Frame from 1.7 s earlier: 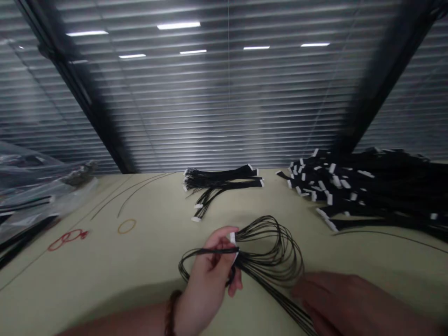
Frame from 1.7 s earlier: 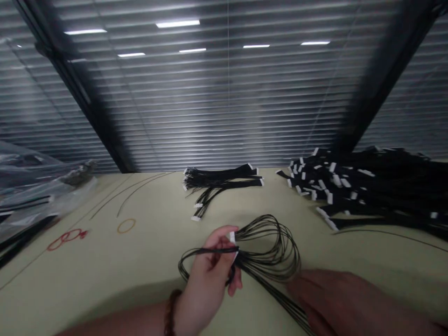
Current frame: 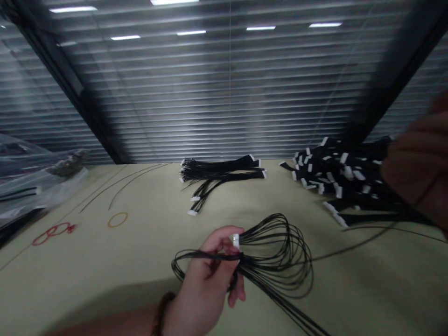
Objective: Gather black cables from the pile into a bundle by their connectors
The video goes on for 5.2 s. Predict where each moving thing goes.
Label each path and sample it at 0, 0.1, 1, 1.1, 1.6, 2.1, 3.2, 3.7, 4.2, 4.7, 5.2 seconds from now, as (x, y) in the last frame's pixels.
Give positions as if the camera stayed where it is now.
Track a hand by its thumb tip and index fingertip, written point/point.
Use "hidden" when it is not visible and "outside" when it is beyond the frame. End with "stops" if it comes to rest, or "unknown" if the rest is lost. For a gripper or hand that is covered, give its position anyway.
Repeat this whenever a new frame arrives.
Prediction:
looped black wire bundle with white connectors: (255, 259) (255, 259) (254, 266) (254, 267) (255, 274) (248, 250) (250, 253) (249, 261) (250, 268) (255, 274) (253, 271)
left hand: (242, 247)/(240, 236) (243, 250)/(240, 237) (245, 263)/(247, 246) (244, 263)/(248, 246) (251, 266)/(254, 255) (236, 240)/(233, 229) (234, 242)/(233, 230) (237, 252)/(237, 237) (243, 263)/(246, 248) (250, 267)/(255, 254) (245, 265)/(250, 250)

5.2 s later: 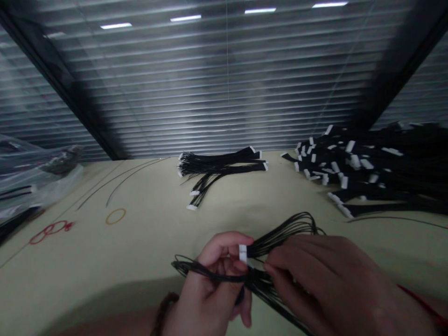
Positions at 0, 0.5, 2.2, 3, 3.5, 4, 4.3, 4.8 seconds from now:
looped black wire bundle with white connectors: (255, 269) (258, 275) (257, 256) (258, 269) (256, 262) (250, 252) (250, 254) (252, 250)
left hand: (248, 262)/(252, 247) (252, 267)/(258, 255) (241, 245)/(241, 233) (244, 264)/(251, 247) (246, 250)/(246, 241) (239, 241)/(237, 230) (239, 245)/(239, 233) (237, 237)/(235, 226)

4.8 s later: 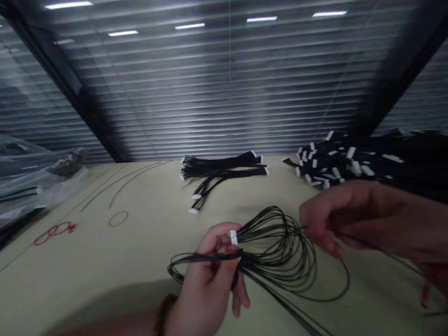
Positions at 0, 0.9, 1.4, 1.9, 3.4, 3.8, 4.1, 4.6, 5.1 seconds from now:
looped black wire bundle with white connectors: (253, 255) (256, 269) (255, 270) (258, 273) (253, 260) (256, 258) (257, 259) (256, 269) (258, 277)
left hand: (239, 242)/(236, 231) (240, 262)/(246, 248) (239, 262)/(245, 248) (243, 265)/(250, 251) (245, 253)/(245, 242) (243, 246)/(239, 235) (242, 247)/(240, 235) (245, 262)/(248, 245) (245, 266)/(253, 253)

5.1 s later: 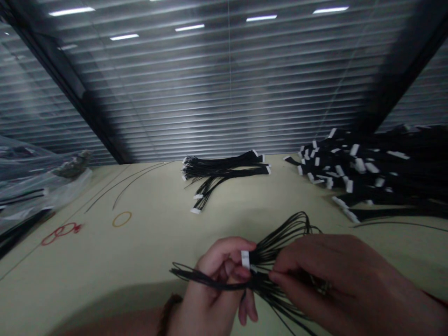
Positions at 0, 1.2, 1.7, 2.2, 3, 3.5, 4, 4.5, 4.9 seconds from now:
looped black wire bundle with white connectors: (260, 275) (253, 257) (255, 254) (257, 267) (261, 279) (263, 286) (265, 289) (256, 255) (256, 259)
left hand: (247, 264)/(256, 252) (242, 248)/(240, 234) (240, 239)/(235, 227) (237, 260)/(244, 243) (247, 270)/(257, 257) (245, 271)/(257, 259) (253, 278)/(264, 265) (246, 245)/(242, 235) (246, 248)/(245, 239)
right hand: (285, 270)/(281, 284) (272, 276)/(264, 298) unknown

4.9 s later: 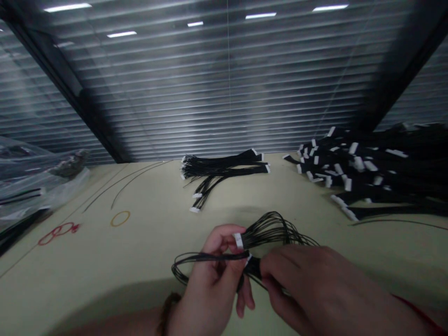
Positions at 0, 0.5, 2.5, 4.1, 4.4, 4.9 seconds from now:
looped black wire bundle with white connectors: (255, 258) (255, 260) (252, 243) (256, 255) (256, 265) (258, 269)
left hand: (245, 246)/(244, 238) (247, 250)/(245, 242) (232, 233)/(227, 220) (237, 250)/(234, 236) (238, 263)/(240, 246) (234, 267)/(241, 251)
right hand: (279, 280)/(267, 286) (274, 281)/(259, 284) (322, 280)/(317, 301) (322, 247)/(316, 256) (292, 275)/(286, 282) (298, 275)/(286, 283)

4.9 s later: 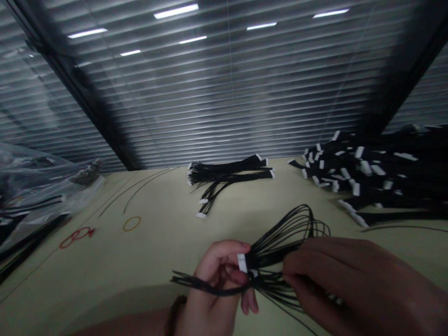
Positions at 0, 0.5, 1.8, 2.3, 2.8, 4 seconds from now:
looped black wire bundle with white connectors: (263, 273) (264, 276) (255, 243) (256, 261) (260, 260) (260, 267)
left hand: (240, 270)/(246, 255) (243, 270)/(250, 255) (236, 237)/(231, 228) (244, 258)/(242, 244) (241, 257)/(240, 239) (248, 266)/(250, 246)

